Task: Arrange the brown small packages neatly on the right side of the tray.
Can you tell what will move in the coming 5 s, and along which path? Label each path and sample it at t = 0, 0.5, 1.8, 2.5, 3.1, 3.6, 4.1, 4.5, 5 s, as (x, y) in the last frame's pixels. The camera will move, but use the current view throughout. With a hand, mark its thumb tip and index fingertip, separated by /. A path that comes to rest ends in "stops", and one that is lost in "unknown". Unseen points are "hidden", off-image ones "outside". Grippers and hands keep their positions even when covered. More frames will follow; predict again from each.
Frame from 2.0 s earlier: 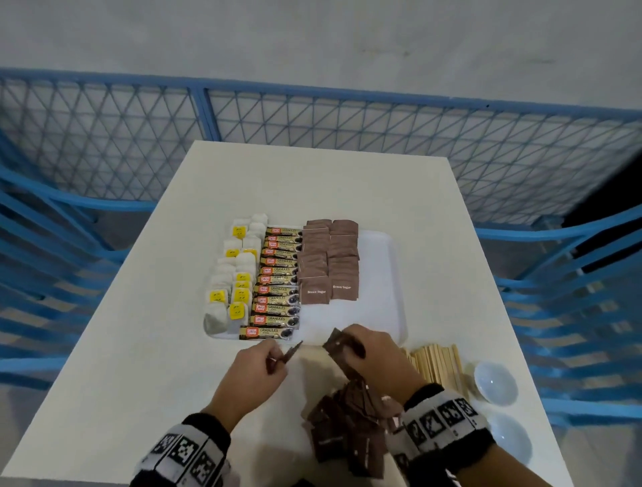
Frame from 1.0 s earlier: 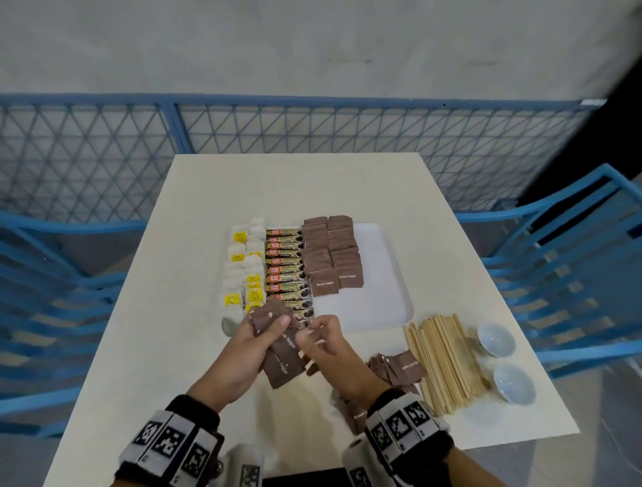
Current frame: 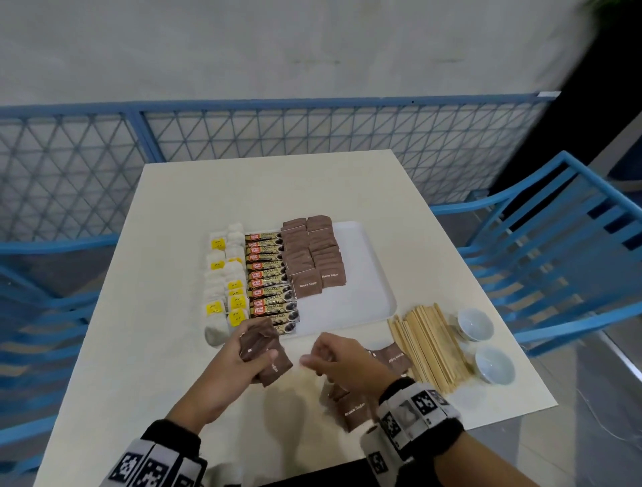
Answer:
bunch of brown sugar packets: (264, 351) (268, 355) (304, 332) (256, 348) (265, 348) (267, 335) (259, 329) (257, 331) (252, 337)
brown sugar packet: hidden hidden hidden hidden (394, 360) (312, 331) (313, 313) (343, 309) (352, 293)
left hand: (276, 352)/(273, 321) (280, 355)/(276, 328) (331, 333)/(306, 302) (271, 345)/(267, 320) (279, 346)/(275, 317) (281, 336)/(285, 304) (275, 328)/(265, 303) (265, 329)/(256, 304) (267, 322)/(249, 308)
right hand: (299, 358)/(312, 358) (382, 360)/(349, 351) (311, 323)/(326, 322) (377, 414)/(385, 369) (385, 371)/(390, 356) (304, 336)/(317, 336) (323, 321)/(305, 321) (349, 310)/(334, 309) (351, 299)/(355, 286)

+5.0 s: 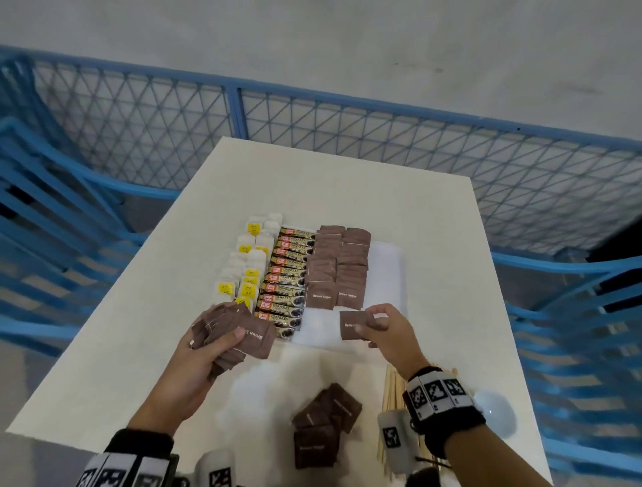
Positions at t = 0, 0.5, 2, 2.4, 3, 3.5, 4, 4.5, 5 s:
bunch of brown sugar packets: (233, 334) (214, 320) (228, 311) (223, 313) (222, 314) (227, 312) (234, 310) (221, 310) (223, 311)
brown sugar packet: (355, 324) (350, 299) (334, 290) (334, 290) (334, 290) (334, 290) (334, 290) hidden hidden
brown sugar packet: hidden hidden (263, 285) (314, 304) (307, 294) (301, 290) stops
brown sugar packet: hidden hidden hidden hidden hidden hidden hidden (326, 297) (348, 301)
left hand: (247, 327)/(245, 304) (220, 323)/(226, 291) (247, 306)/(245, 284) (241, 311)/(240, 288) (236, 312)/(238, 288) (239, 311)/(243, 286) (241, 312)/(252, 289) (235, 322)/(242, 288) (232, 321)/(241, 289)
right hand: (356, 329)/(366, 317) (353, 303)/(362, 302) (306, 294)/(302, 299) (331, 317)/(336, 311) (324, 307)/(335, 305) (313, 298)/(322, 296) (254, 314)/(263, 307) (332, 310)/(327, 305) (354, 310)/(361, 311)

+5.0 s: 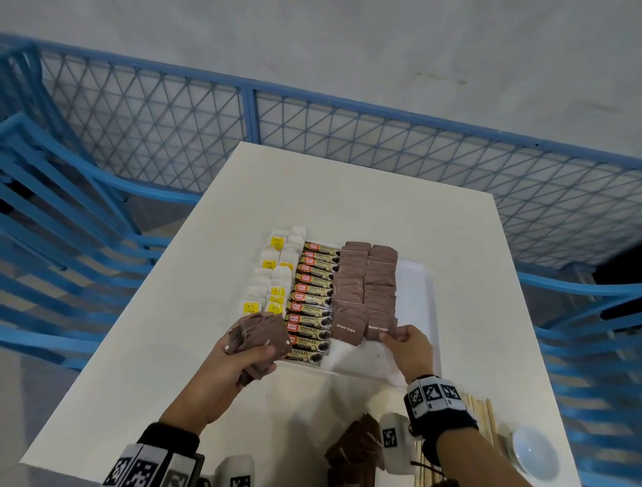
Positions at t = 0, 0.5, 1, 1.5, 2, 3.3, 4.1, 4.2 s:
bunch of brown sugar packets: (260, 341) (267, 344) (270, 352) (256, 347) (259, 348) (254, 348) (274, 347) (282, 347)
left hand: (273, 356)/(275, 316) (283, 357)/(283, 319) (285, 362)/(294, 330) (267, 359)/(274, 322) (270, 355)/(274, 320) (267, 349)/(273, 325) (286, 347)/(289, 323) (295, 346)/(297, 322)
right hand: (383, 333)/(391, 336) (332, 324)/(334, 325) (299, 352)/(300, 344) (356, 343)/(354, 345) (357, 340)/(363, 342) (385, 346)/(389, 348) (365, 330)/(371, 326) (337, 329)/(341, 340)

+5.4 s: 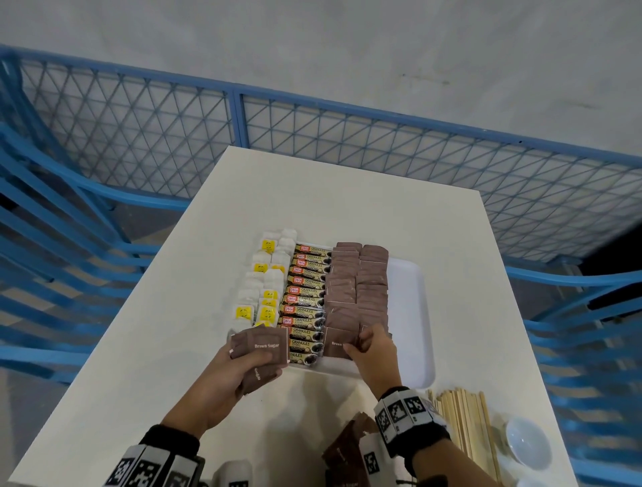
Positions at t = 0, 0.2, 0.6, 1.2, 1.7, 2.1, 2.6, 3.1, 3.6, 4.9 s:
bunch of brown sugar packets: (259, 354) (272, 353) (286, 357) (285, 361) (285, 353) (272, 358) (272, 354) (272, 348) (285, 346) (307, 343)
brown sugar packet: hidden (289, 343) (329, 352) (381, 346) (380, 346) (379, 346) (379, 346) (379, 346) (379, 346) hidden
brown sugar packet: hidden hidden hidden hidden hidden (311, 355) (341, 353) stops
brown sugar packet: hidden hidden hidden hidden hidden hidden (297, 365) (303, 361) (326, 357) (343, 344)
left hand: (272, 356)/(277, 333) (291, 354)/(290, 328) (307, 356)/(308, 334) (296, 365)/(296, 340) (296, 350)/(296, 328) (290, 352)/(291, 334) (280, 361)/(288, 336) (286, 354)/(290, 331) (303, 354)/(306, 333) (325, 355)/(325, 331)
right hand: (346, 344)/(359, 340) (324, 330)/(331, 345) (330, 357)/(337, 364) (385, 350)/(403, 356) (342, 341)/(347, 341) (309, 368)/(314, 361) (350, 363)/(353, 360) (339, 342)/(348, 349) (326, 364)/(335, 353) (327, 352)/(333, 356)

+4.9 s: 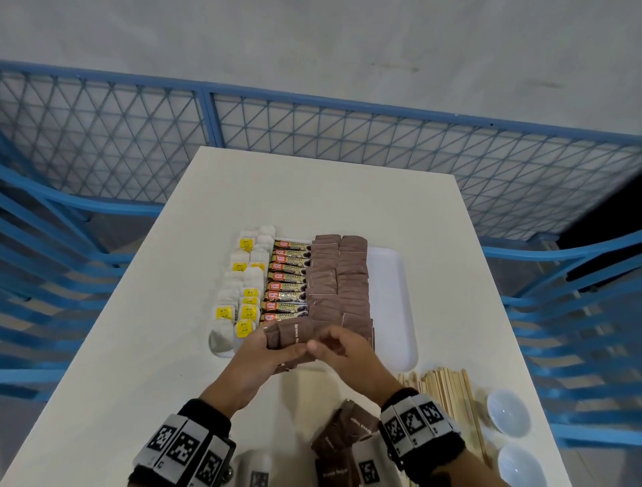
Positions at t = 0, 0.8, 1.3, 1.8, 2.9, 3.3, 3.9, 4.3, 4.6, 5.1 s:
bunch of brown sugar packets: (289, 337) (291, 342) (308, 343) (302, 341) (322, 350) (323, 350) (320, 352) (320, 352) (320, 352) hidden
pile of brown sugar packets: (340, 439) (340, 439) (340, 439) (340, 439) (340, 439) (340, 439) (353, 435) (329, 431) (293, 404) (282, 374)
brown sugar packet: (323, 334) (356, 351) hidden hidden hidden hidden hidden hidden hidden hidden
brown sugar packet: hidden hidden hidden (346, 341) (351, 353) (352, 351) (353, 353) (353, 353) (353, 353) hidden
brown sugar packet: hidden hidden hidden hidden hidden hidden hidden hidden (351, 427) (313, 377)
left hand: (306, 347)/(305, 323) (288, 327)/(300, 320) (301, 335)/(311, 325) (301, 334)/(308, 309) (320, 356)/(331, 335) (322, 378)/(322, 357) (339, 460)/(330, 416) (310, 436)/(310, 419) (284, 418)/(293, 398) (296, 373)/(303, 355)
right hand: (307, 344)/(314, 347) (367, 351)/(366, 344) (327, 340)/(332, 338) (342, 339)/(348, 340) (349, 359)/(353, 336) (357, 368)/(363, 341) (363, 418)/(363, 400) (349, 453)/(338, 405) (351, 433)/(351, 403) (302, 367)/(299, 364)

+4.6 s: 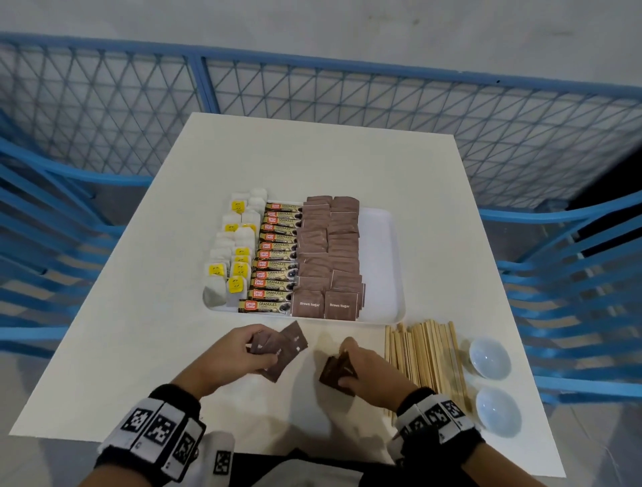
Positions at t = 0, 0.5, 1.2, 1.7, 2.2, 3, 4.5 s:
pile of brown sugar packets: (279, 348) (265, 318) (251, 296) (269, 308) (248, 294) (246, 296) (227, 293)
brown sugar packet: (337, 373) (298, 324) (305, 304) (307, 293) (309, 305) stops
left hand: (272, 362)/(281, 345) (278, 317)/(287, 303) (259, 295)/(267, 283) (274, 312)/(284, 294) (252, 296)/(263, 280) (249, 298)/(257, 280) (239, 290)/(247, 279)
right hand: (338, 377)/(338, 352) (287, 315)/(285, 313) (310, 289)/(297, 291) (311, 282)/(312, 278) (317, 316)/(318, 306) (302, 310)/(308, 288) (345, 306)/(349, 302)

